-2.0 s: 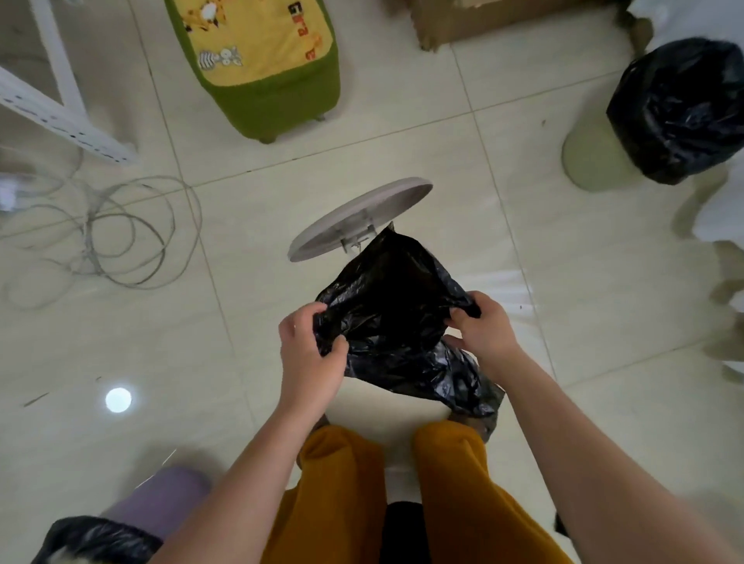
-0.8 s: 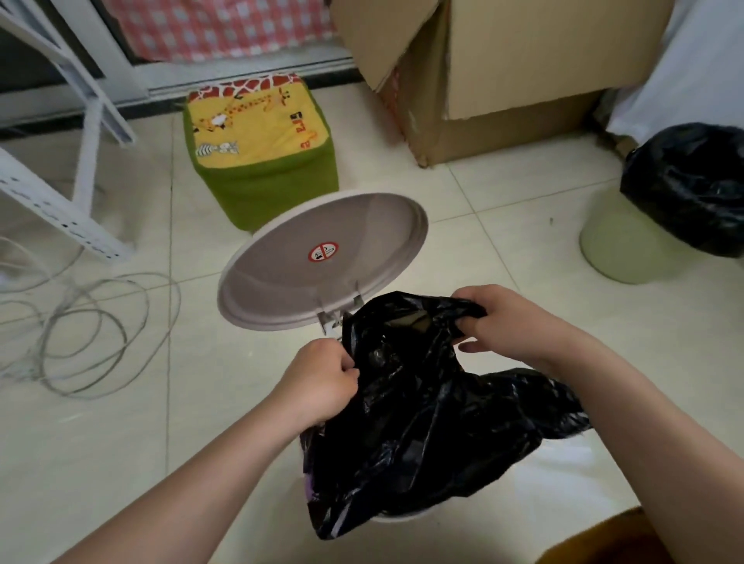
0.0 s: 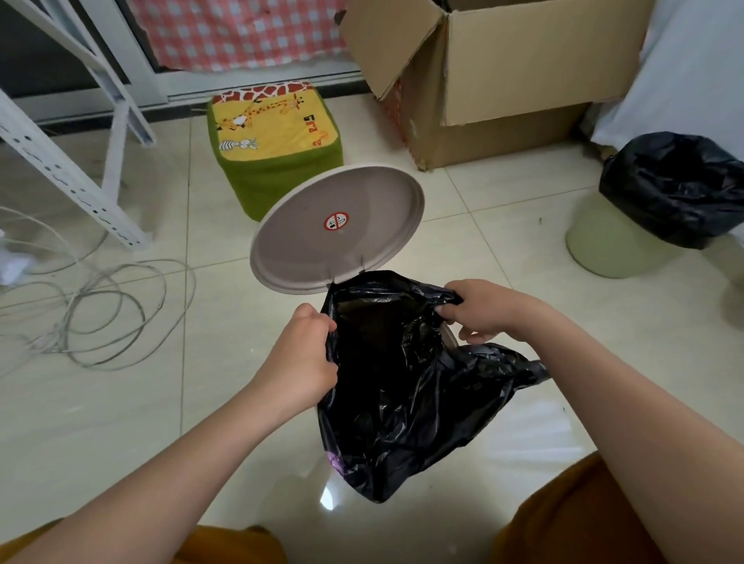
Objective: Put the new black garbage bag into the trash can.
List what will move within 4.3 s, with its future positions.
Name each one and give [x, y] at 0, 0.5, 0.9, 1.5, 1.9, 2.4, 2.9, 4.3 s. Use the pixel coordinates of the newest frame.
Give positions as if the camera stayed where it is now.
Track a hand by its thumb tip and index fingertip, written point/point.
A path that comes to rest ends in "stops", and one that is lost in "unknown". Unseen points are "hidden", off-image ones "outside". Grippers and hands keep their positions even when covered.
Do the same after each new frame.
empty black garbage bag: [401, 378] [406, 393] [389, 384] [381, 386] [379, 387] [382, 372] [382, 360] [387, 371]
left hand: [327, 356]/[335, 317] [328, 369]/[332, 319] [316, 374]/[321, 324] [320, 384]/[331, 342] [320, 379]/[331, 339] [307, 380]/[317, 333] [313, 363]/[314, 310] [406, 452]/[428, 417]
right hand: [439, 307]/[441, 314] [452, 341]/[461, 343] [439, 312]/[432, 325] [435, 328]/[437, 335] [449, 327]/[443, 336] [470, 321]/[455, 314] [463, 323]/[437, 291] [451, 388]/[440, 385]

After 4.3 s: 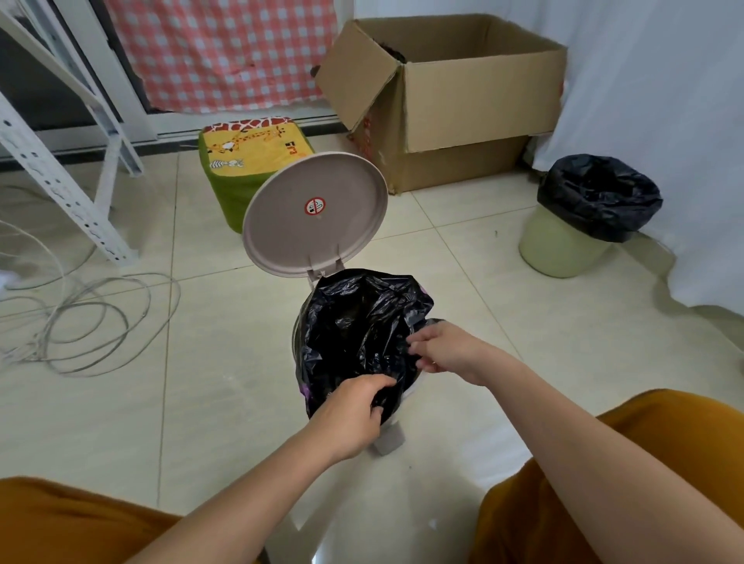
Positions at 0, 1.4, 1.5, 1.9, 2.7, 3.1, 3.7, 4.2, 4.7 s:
empty black garbage bag: [362, 335] [366, 342] [370, 342] [370, 347] [366, 350] [369, 349] [370, 340] [370, 354] [367, 349]
left hand: [380, 400]/[398, 371] [330, 391]/[308, 346] [317, 375]/[312, 341] [315, 341]/[313, 315] [309, 340]/[310, 314] [307, 340]/[309, 312] [302, 343]/[311, 299] [305, 331]/[314, 298] [304, 327]/[312, 296]
right hand: [418, 348]/[409, 348] [451, 374]/[443, 369] [452, 347]/[443, 335] [401, 320]/[412, 307] [413, 312]/[414, 309] [397, 323]/[405, 315] [442, 306]/[421, 295] [428, 326]/[419, 327] [400, 282]/[391, 289]

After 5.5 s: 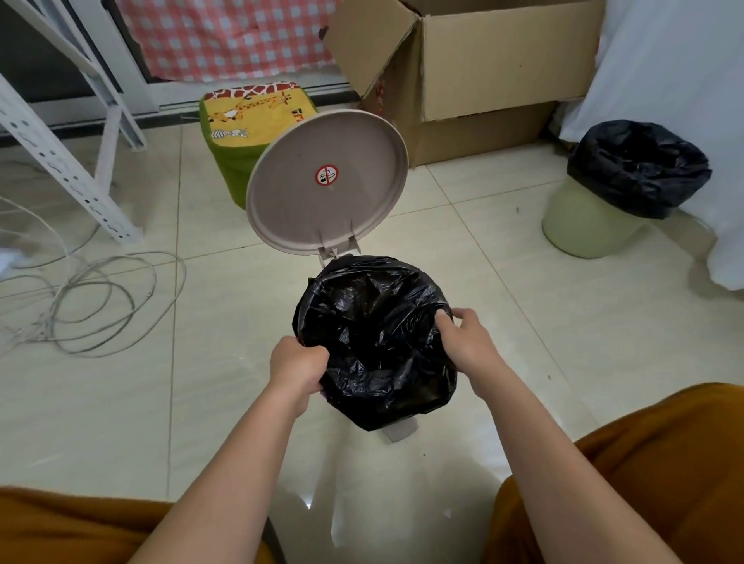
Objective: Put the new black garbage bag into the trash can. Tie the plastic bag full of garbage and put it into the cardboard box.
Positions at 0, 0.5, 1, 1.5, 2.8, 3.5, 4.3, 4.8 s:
empty black garbage bag: [375, 340] [372, 325] [370, 318] [365, 294] [365, 291] [365, 291] [365, 291] hidden
left hand: [314, 360]/[321, 352] [318, 361]/[321, 330] [308, 342]/[305, 293] [303, 308]/[300, 265] [321, 213]/[287, 161] [247, 235]/[209, 198] unknown
right hand: [438, 308]/[447, 310] [441, 301]/[433, 309] [425, 316]/[424, 281] [424, 280]/[423, 260] [393, 209]/[399, 156] [293, 263]/[295, 223] outside outside

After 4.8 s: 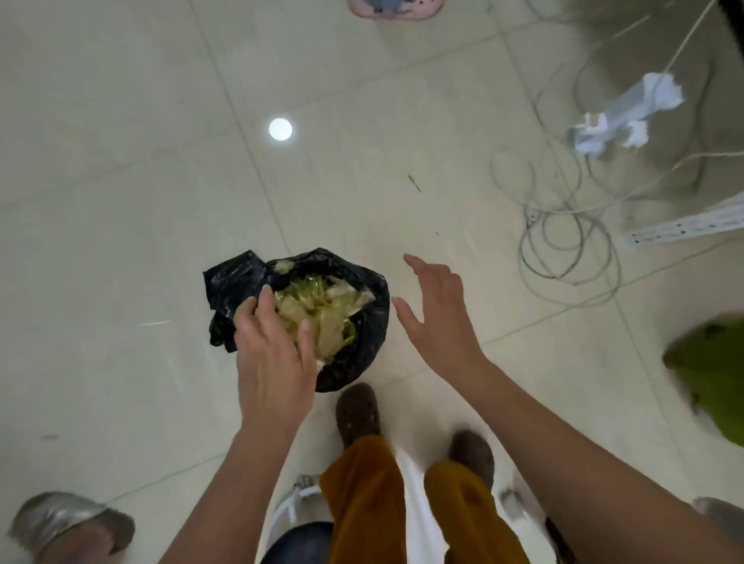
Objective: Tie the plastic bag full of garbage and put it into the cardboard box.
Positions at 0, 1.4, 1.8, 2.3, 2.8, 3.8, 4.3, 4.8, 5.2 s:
full black garbage bag with purple drawstring: [320, 319] [278, 242] [284, 249] [282, 252] [277, 249] [277, 248] [269, 247] [272, 246] [276, 253]
left hand: [304, 322]/[265, 289] [230, 266]/[197, 269] [225, 285]/[230, 286] [210, 272]/[212, 270] [206, 271]/[197, 259] [218, 273]/[214, 278] [178, 272]/[189, 274] [202, 248]/[207, 250] [249, 224]/[218, 206]
right hand: [398, 295]/[406, 255] [314, 191]/[320, 189] [321, 191]/[321, 195] [307, 189]/[307, 186] [321, 177]/[308, 165] [311, 192]/[313, 179] [320, 171]/[311, 170] [314, 182]/[296, 168] [263, 187]/[250, 181]

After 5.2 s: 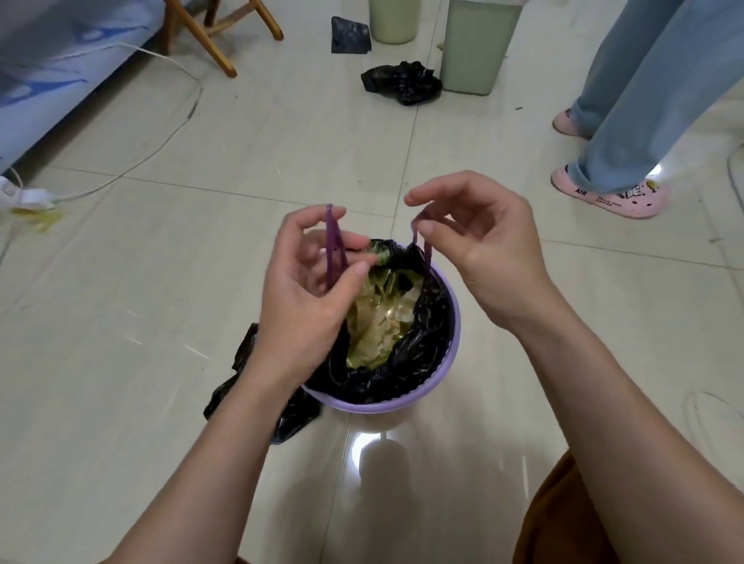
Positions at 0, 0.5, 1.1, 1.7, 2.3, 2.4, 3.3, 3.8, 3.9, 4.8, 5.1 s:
full black garbage bag with purple drawstring: [384, 323] [379, 343] [375, 338] [367, 345] [371, 357] [372, 356] [370, 354] [366, 356] [367, 356] [371, 362] [372, 360]
left hand: [368, 265]/[348, 217] [381, 274]/[396, 294] [366, 266]/[388, 268] [352, 286]/[352, 278] [349, 292]/[357, 287] [353, 295]/[363, 290] [307, 317]/[316, 323] [334, 281]/[345, 295] [330, 282]/[337, 299] [376, 306]/[382, 303] [371, 304]/[370, 296]
right hand: [418, 231]/[413, 205] [386, 256]/[359, 242] [397, 243]/[394, 254] [379, 279]/[369, 287] [372, 269]/[360, 312] [368, 269]/[361, 320] [418, 287]/[410, 289] [390, 265]/[390, 271] [400, 271]/[402, 277] [376, 283]/[365, 275] [383, 302]/[388, 301]

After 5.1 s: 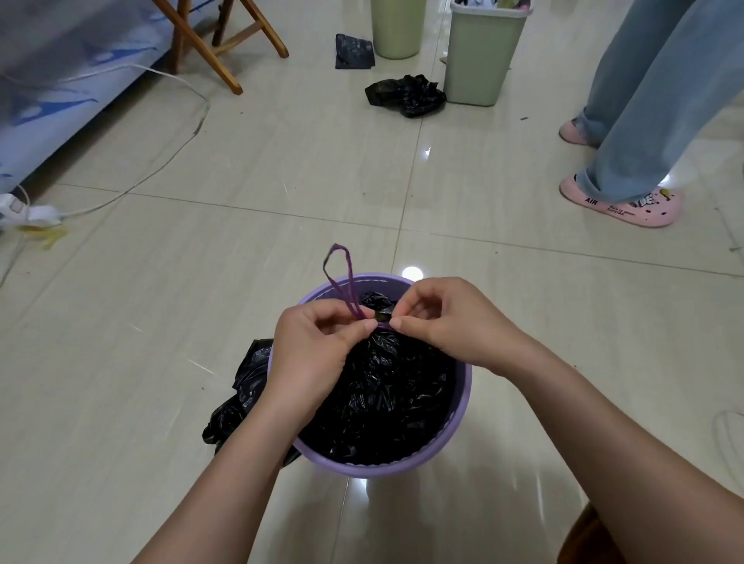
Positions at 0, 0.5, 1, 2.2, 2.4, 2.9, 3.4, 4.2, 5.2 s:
full black garbage bag with purple drawstring: [377, 384] [377, 385] [375, 386] [376, 381] [370, 378] [370, 378] [365, 373] [382, 252] hidden
left hand: [375, 324]/[374, 315] [372, 328]/[364, 302] [359, 321]/[363, 303] [348, 353]/[347, 357] [346, 369]/[328, 309] [331, 387]/[308, 324] [313, 370]/[307, 340] [229, 276]/[196, 186] unknown
right hand: [388, 321]/[393, 320] [370, 320]/[374, 308] [379, 322]/[370, 310] [410, 301]/[407, 300] [392, 319]/[399, 268] [417, 372]/[418, 322] [409, 342]/[408, 330] [508, 245]/[508, 166] unknown

